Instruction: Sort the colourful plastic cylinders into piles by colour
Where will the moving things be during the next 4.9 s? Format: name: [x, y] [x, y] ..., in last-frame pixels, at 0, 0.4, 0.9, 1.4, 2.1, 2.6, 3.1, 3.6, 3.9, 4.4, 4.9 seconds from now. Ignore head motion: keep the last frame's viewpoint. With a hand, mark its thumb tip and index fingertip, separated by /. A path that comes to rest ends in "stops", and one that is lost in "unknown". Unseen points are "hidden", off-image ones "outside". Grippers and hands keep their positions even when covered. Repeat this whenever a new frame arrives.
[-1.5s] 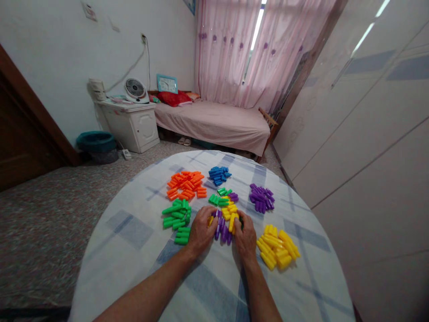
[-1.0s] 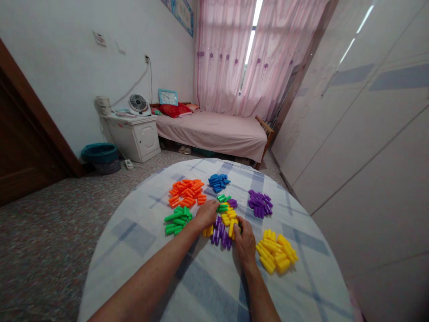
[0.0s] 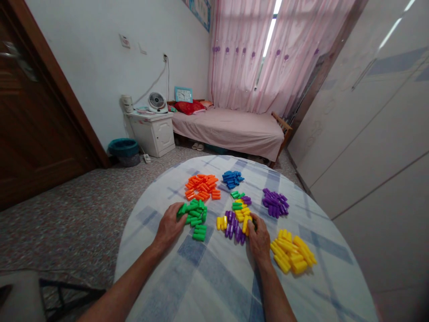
bunch of green cylinders: [237, 206] [237, 206] [236, 203] [182, 202] hidden hidden hidden hidden hidden hidden hidden
bunch of green cylinders: [235, 194] [235, 194] [235, 194] [235, 194] [238, 196] [233, 195] [201, 210] hidden hidden hidden hidden
green plastic cylinders: [241, 195] [241, 195] [241, 195] [241, 195] [241, 195] [241, 195] [241, 195] [242, 196] [238, 195] [206, 206] hidden
left hand: [185, 214]/[185, 205] [216, 208]/[220, 202] [235, 206]/[237, 201] [184, 203]/[186, 199] [234, 199]/[241, 195] [228, 199]/[236, 195] [198, 212]/[207, 209] [238, 198]/[245, 197] [236, 197]/[237, 196] [205, 206]/[206, 206] [223, 216]/[225, 209]

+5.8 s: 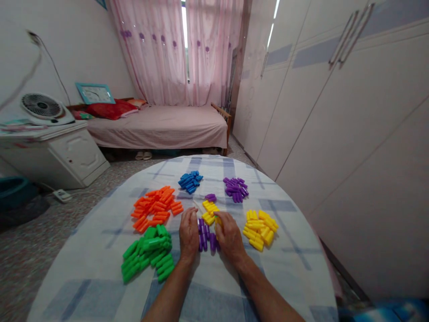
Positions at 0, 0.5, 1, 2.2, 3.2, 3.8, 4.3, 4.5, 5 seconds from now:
bunch of yellow cylinders: [219, 220] [219, 225] [250, 210] hidden hidden hidden hidden hidden hidden
small bunch of purple cylinders: [210, 198] [210, 198] [210, 198] [210, 198] [211, 195] [237, 184] hidden hidden hidden
bunch of purple cylinders: [214, 242] [214, 242] [214, 242] [214, 242] [214, 242] [214, 242] [211, 240] [210, 240] [234, 186]
bunch of green cylinders: hidden hidden [234, 231] [225, 229] [225, 234] stops
right hand: [220, 224]/[213, 214] [221, 230]/[218, 217] [249, 213]/[249, 203] [219, 227]/[216, 216] [213, 200]/[210, 195] [237, 186]/[236, 181] [210, 239]/[206, 224] [209, 253]/[204, 232] [231, 192]/[231, 181]

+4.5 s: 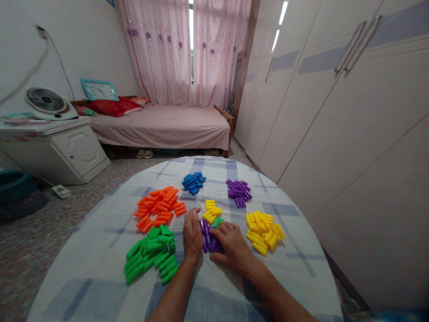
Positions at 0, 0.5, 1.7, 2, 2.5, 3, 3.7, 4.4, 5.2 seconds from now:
bunch of purple cylinders: [215, 243] [239, 189] hidden hidden hidden hidden hidden hidden hidden
bunch of purple cylinders: [206, 235] [206, 235] [206, 234] [206, 240] [241, 188] [240, 183] hidden hidden hidden
left hand: [193, 214]/[200, 210] [195, 213]/[202, 211] [191, 214]/[198, 211] [192, 213]/[199, 210] [194, 213]/[202, 211] [194, 212]/[202, 210] [195, 213]/[202, 211] [204, 215]/[210, 216] [214, 252]/[219, 239]
right hand: [213, 256]/[208, 234] [236, 195]/[236, 184] [202, 242]/[199, 222] [204, 235]/[201, 223] [238, 187]/[238, 183] [240, 183]/[237, 179] [236, 189]/[232, 184] [226, 223]/[221, 218] [229, 233]/[226, 223]

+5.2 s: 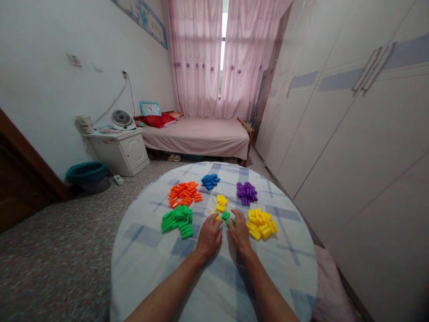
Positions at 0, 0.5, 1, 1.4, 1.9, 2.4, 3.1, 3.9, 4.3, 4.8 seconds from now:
bunch of green cylinders: [231, 223] [231, 223] [231, 223] [231, 223] [234, 227] [202, 230] [200, 224] [197, 216] [197, 216] hidden
pair of green cylinders: [226, 216] [226, 216] [226, 216] [226, 216] [226, 216] [226, 216] [226, 216] [219, 225] [189, 217] hidden
left hand: [218, 229]/[223, 221] [216, 231]/[220, 230] [217, 233]/[221, 229] [218, 231]/[222, 226] [236, 231]/[237, 225] [203, 233]/[207, 225] [207, 223]/[212, 214] [218, 231]/[221, 232] [193, 225]/[196, 222] [199, 217]/[202, 216]
right hand: [231, 218]/[229, 211] [283, 241]/[283, 234] [280, 241]/[280, 235] stops

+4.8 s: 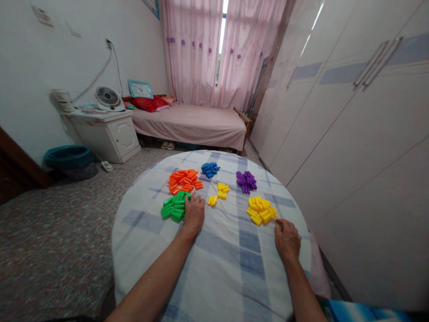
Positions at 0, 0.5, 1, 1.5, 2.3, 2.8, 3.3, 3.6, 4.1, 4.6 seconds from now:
bunch of yellow cylinders: [212, 201] [212, 201] [219, 206] [267, 191] hidden hidden hidden hidden hidden hidden
bunch of yellow cylinders: [222, 195] [222, 195] [222, 195] [222, 195] [222, 194] [227, 203] [262, 197] [260, 196] hidden hidden
bunch of yellow cylinders: [225, 189] [225, 189] [225, 189] [225, 189] [225, 189] [225, 189] [225, 189] [225, 189] [223, 191] [236, 212]
right hand: [280, 226]/[278, 221] [223, 205]/[220, 193] [214, 212]/[211, 211] [265, 192]/[262, 188] [222, 192]/[226, 185] [227, 208]/[225, 194] [262, 197]/[261, 193] [258, 196]/[257, 193] [219, 196]/[219, 190] [234, 212]/[231, 206]

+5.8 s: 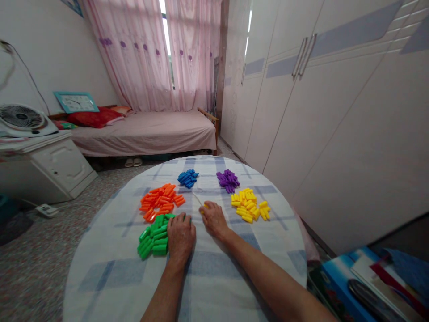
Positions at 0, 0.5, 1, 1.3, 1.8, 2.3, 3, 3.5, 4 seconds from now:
bunch of yellow cylinders: [205, 207] [240, 202] hidden hidden hidden hidden hidden hidden hidden
pile of yellow cylinders: [247, 205] [247, 205] [247, 205] [249, 205] [248, 205] [247, 204] [241, 207] [234, 211] [224, 213]
right hand: [203, 214]/[200, 211] [238, 205]/[235, 197] [267, 196]/[265, 192] [265, 198]/[264, 194] [263, 199]/[261, 196] [256, 198]/[254, 194] [248, 193]/[248, 189] [236, 199]/[234, 195] [226, 202]/[225, 198]

